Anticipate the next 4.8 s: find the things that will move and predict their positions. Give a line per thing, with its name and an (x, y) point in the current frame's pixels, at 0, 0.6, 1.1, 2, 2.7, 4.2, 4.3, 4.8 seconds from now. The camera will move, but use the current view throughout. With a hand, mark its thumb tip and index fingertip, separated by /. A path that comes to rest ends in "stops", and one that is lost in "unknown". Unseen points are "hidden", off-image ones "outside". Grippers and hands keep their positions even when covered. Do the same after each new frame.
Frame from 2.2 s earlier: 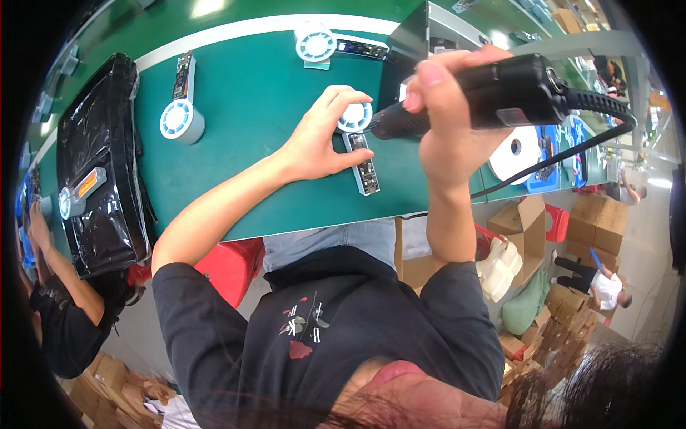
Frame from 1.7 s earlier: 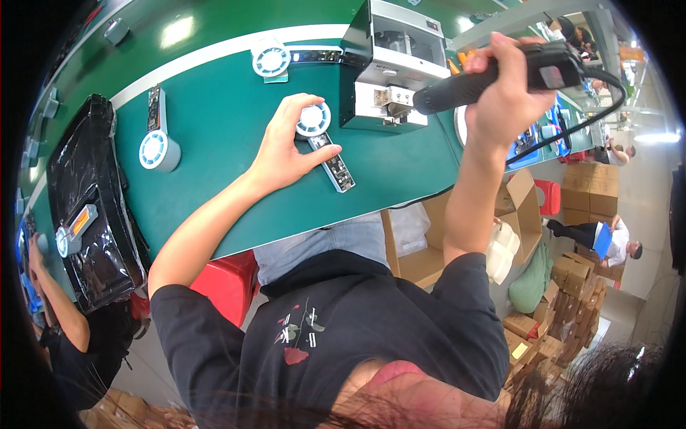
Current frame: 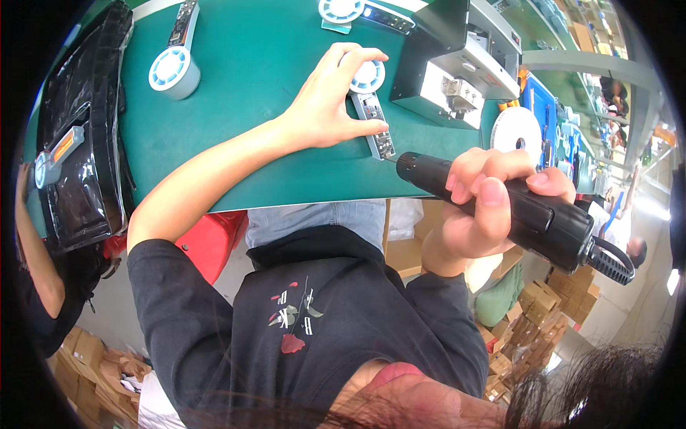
black electric screwdriver: (495, 202) (566, 110) (525, 176) (514, 173) (508, 177) (500, 90) (499, 88) (494, 94)
left hand: (376, 123)/(383, 58) (373, 118)/(383, 57) (373, 122)/(382, 59) (373, 123)/(383, 60) (373, 122)/(383, 62) (377, 130)/(397, 75) stops
right hand: (479, 182)/(546, 171) (587, 74)/(599, 89) (547, 144)/(581, 142) (515, 158)/(558, 138) (527, 178)/(573, 155) (497, 23)/(554, 36) (496, 23)/(553, 34) (469, 30)/(535, 26)

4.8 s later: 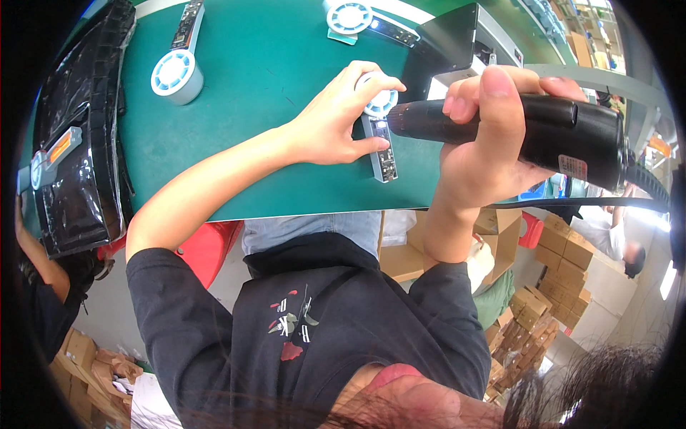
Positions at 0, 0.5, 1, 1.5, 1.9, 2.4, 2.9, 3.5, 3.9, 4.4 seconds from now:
black electric screwdriver: (506, 129) (494, 132) (495, 129) (511, 144) (577, 177) (603, 206) (607, 211) (607, 199) (590, 183) (593, 193)
light blue handheld fan with exposed circuit board: (378, 129) (382, 133) (383, 129) (378, 130) (378, 129) (378, 127) (568, 4) outside outside outside
light blue handheld fan with exposed circuit board: (180, 55) (180, 55) (180, 55) (180, 55) (180, 55) (180, 55) (180, 55) (180, 55) (180, 55) (206, 62)
left hand: (379, 143)/(403, 89) (381, 142)/(406, 92) (382, 142)/(407, 88) (381, 139)/(403, 88) (376, 144)/(397, 87) (375, 170)/(373, 149) outside outside (180, 41)/(142, 34) (189, 91)/(165, 41)
right hand: (490, 65)/(551, 64) (488, 93)/(550, 63) (490, 125)/(555, 73) (505, 133)/(574, 94) (644, 219)/(640, 208) (639, 248)/(645, 239) (631, 252)/(636, 245) (634, 216)/(636, 214) (630, 218)/(629, 206) (630, 216)/(632, 206)

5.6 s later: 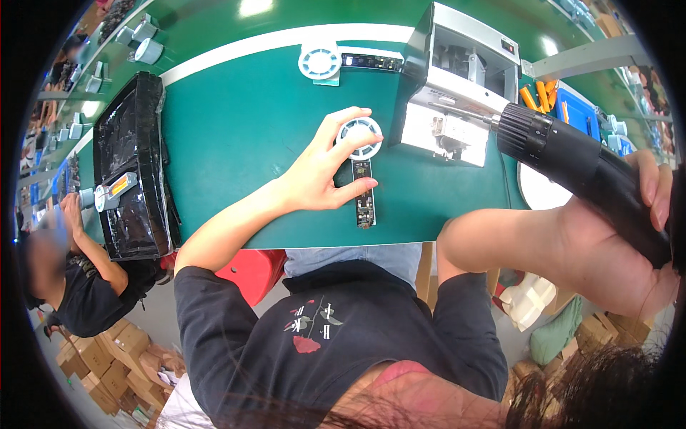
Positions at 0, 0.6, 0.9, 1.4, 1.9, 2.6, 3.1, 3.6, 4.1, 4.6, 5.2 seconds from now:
black electric screwdriver: (590, 172) (583, 166) (581, 162) (573, 157) (571, 163) (543, 89) (544, 106) (484, 87) (405, 43) (396, 43) (440, 68)
light blue handheld fan with exposed circuit board: (361, 167) (362, 168) (363, 168) (362, 166) (360, 165) (362, 165) (360, 167) (346, 154) stops
left hand: (370, 184)/(381, 141) (370, 201)/(373, 171) (369, 212)/(374, 169) (369, 206)/(375, 125) (370, 202)/(381, 131) (369, 202)/(376, 132) (372, 202)/(377, 130) (372, 184)/(360, 110) (370, 180)/(359, 108) (371, 180)/(361, 110) (368, 164)/(361, 140)

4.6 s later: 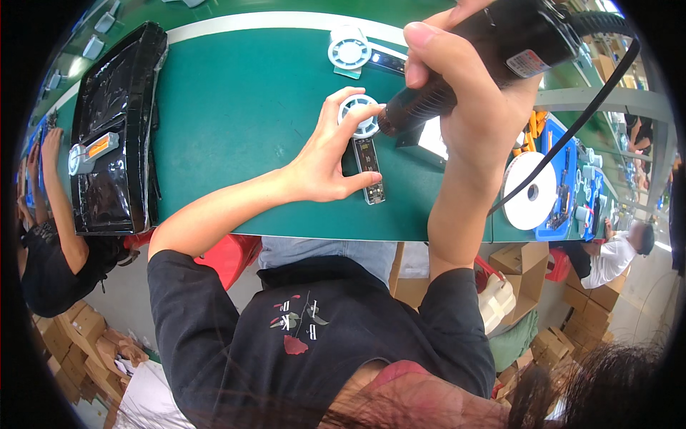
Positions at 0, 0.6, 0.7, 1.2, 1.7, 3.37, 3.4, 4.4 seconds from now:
black electric screwdriver: (477, 64) (513, 98) (517, 104) (516, 103) (502, 99) (486, 117) (486, 116) (576, 149)
left hand: (374, 176)/(383, 107) (376, 160)/(375, 136) (375, 159)/(373, 140) (372, 156)/(368, 147) (373, 158)/(368, 145) (370, 157)/(379, 111) (370, 158)/(378, 111) (365, 190)/(379, 162)
right hand: (410, 32)/(448, 13) (519, 59)/(531, 32) (533, 70)/(541, 38) (528, 66)/(535, 36) (482, 57)/(507, 28) (445, 205)/(468, 132) (441, 195)/(463, 122) (597, 104)/(590, 93)

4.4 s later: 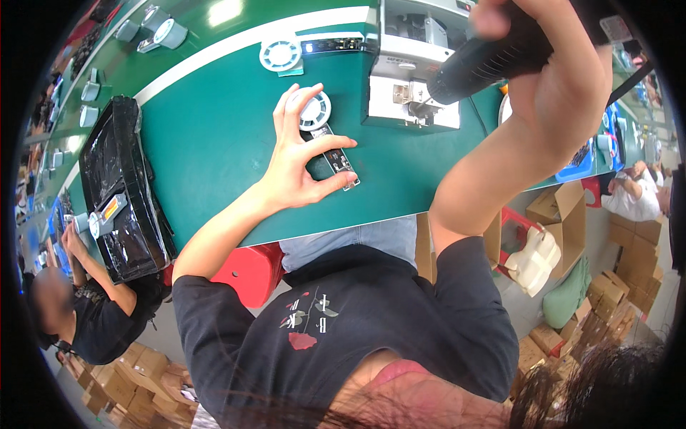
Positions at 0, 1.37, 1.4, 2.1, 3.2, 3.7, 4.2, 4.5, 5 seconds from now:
black electric screwdriver: (520, 45) (512, 31) (499, 29) (314, 118) (321, 134) (349, 176) (535, 84) (494, 43) (371, 103)
light blue handheld fan with exposed circuit board: (325, 136) (304, 117) stops
left hand: (347, 176)/(349, 145) (343, 149)/(305, 81) (342, 149)/(303, 81) (344, 146)/(314, 76) (345, 145)/(315, 80) stops
right hand: outside (494, 16)/outside (481, 15)/outside (313, 156)/(321, 53) (315, 162)/(322, 91) (355, 236)/(351, 203) (588, 58)/(587, 21) (486, 26)/outside (345, 127)/(364, 62)

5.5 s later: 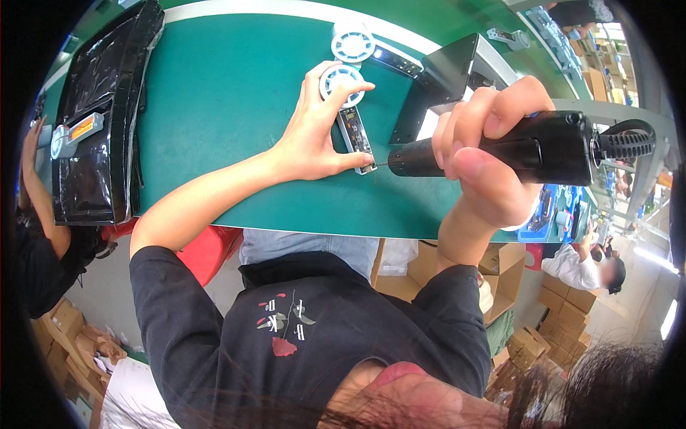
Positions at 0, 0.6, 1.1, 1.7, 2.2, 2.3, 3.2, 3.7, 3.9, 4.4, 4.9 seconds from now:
black electric screwdriver: (491, 151) (484, 147) (511, 166) (513, 170) (508, 165) (505, 147) (488, 148) (489, 186) (486, 186) (573, 173) (527, 171)
light blue handheld fan with exposed circuit board: (349, 115) (349, 115) (343, 122) (340, 121) (341, 120) (344, 122) (342, 122) (343, 122) (342, 121) (354, 135) (359, 140)
left hand: (365, 156)/(375, 89) (365, 157)/(376, 91) (362, 164)/(374, 134) (365, 173)/(357, 165) (364, 168)/(370, 138) (366, 153)/(374, 100) (365, 152)/(368, 88) (364, 151)/(368, 90) (363, 148)/(366, 89) (361, 158)/(373, 102) (367, 166)/(385, 116)
right hand: (449, 155)/(492, 123) (438, 156)/(481, 124) (523, 178)/(550, 140) (526, 184)/(553, 145) (503, 167)/(535, 131) (485, 144)/(525, 112) (449, 164)/(488, 130) (449, 239)/(475, 205) (439, 243)/(466, 199) (579, 153)/(596, 140) (520, 158)/(555, 124)

